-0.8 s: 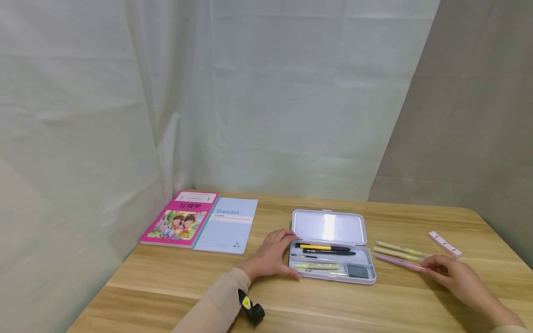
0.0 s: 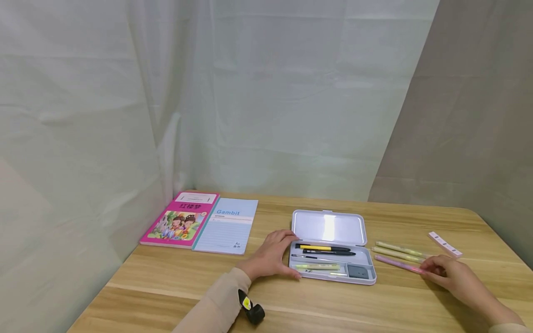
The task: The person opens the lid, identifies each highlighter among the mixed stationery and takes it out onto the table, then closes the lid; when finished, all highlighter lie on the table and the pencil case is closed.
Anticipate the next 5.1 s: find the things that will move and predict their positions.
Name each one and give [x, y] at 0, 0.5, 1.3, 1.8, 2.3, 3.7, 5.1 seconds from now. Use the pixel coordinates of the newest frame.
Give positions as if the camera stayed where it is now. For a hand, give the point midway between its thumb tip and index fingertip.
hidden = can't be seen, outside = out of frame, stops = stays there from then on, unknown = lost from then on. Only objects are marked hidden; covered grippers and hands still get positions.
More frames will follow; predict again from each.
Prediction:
right hand: [414, 275] [416, 275] [407, 257] [384, 252] [359, 254] [329, 276] [328, 277]

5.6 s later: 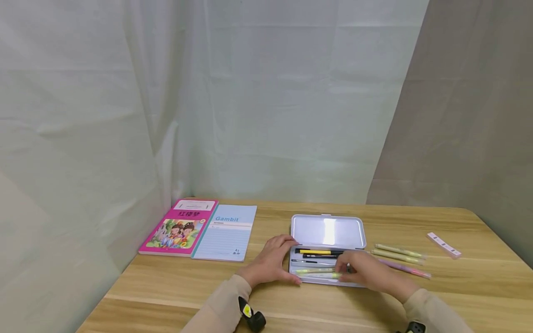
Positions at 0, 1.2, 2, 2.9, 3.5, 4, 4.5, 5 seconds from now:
pale yellow highlighter: [324, 276] [346, 263] [371, 260] [396, 270] [402, 273] stops
right hand: [329, 278] [355, 267] [383, 268] [405, 279] [412, 283] stops

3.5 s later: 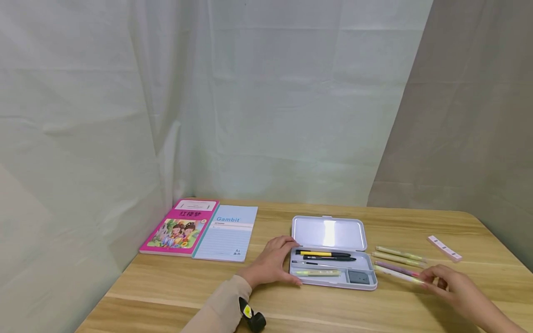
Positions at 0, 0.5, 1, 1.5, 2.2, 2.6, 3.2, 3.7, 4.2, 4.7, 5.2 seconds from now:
right hand: [412, 285] [415, 287] [413, 287] [414, 289] [412, 285] [406, 274] [391, 264] [368, 262] [342, 266] [327, 273] [323, 277]

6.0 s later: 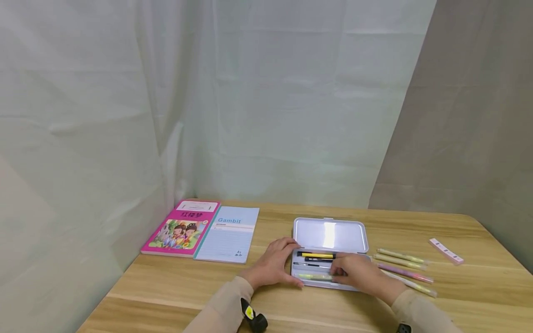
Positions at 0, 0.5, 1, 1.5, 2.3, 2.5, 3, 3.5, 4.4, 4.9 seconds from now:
pale yellow highlighter: [320, 277] [323, 278] [324, 275] [334, 271] [357, 255] [364, 251] [380, 243] [391, 239] [399, 243] [401, 246]
right hand: [324, 280] [325, 280] [326, 275] [334, 273] [361, 260] [370, 256] [386, 250] [395, 245] [403, 250] [404, 252]

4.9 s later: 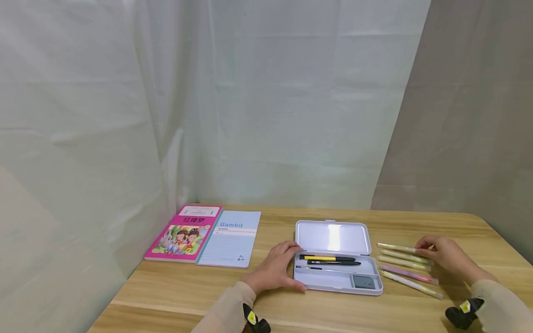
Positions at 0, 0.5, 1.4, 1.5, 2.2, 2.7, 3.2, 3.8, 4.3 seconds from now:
pale yellow highlighter: [402, 248] [401, 248] [420, 247] stops
left hand: [297, 270] [297, 270] [297, 270] [297, 270] [292, 259] [291, 247] [289, 240] [288, 238] [288, 243]
right hand: [408, 253] [408, 253] [409, 247] [409, 246] [396, 240] [376, 243] [364, 248] stops

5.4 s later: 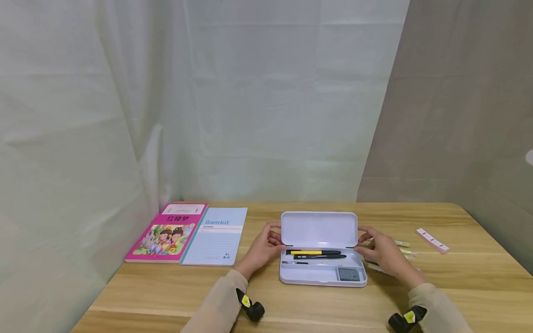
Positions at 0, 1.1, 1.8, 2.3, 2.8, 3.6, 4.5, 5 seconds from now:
lavender hinged pencil case: [321, 249] [323, 255] [323, 259] [322, 260] [322, 262] stops
left hand: [275, 237] [277, 243] [277, 243] [277, 244] [279, 247] [283, 255] [292, 261] [290, 263]
right hand: [347, 240] [348, 231] [333, 226] [333, 234] [334, 241] [335, 256] [333, 267] [332, 265]

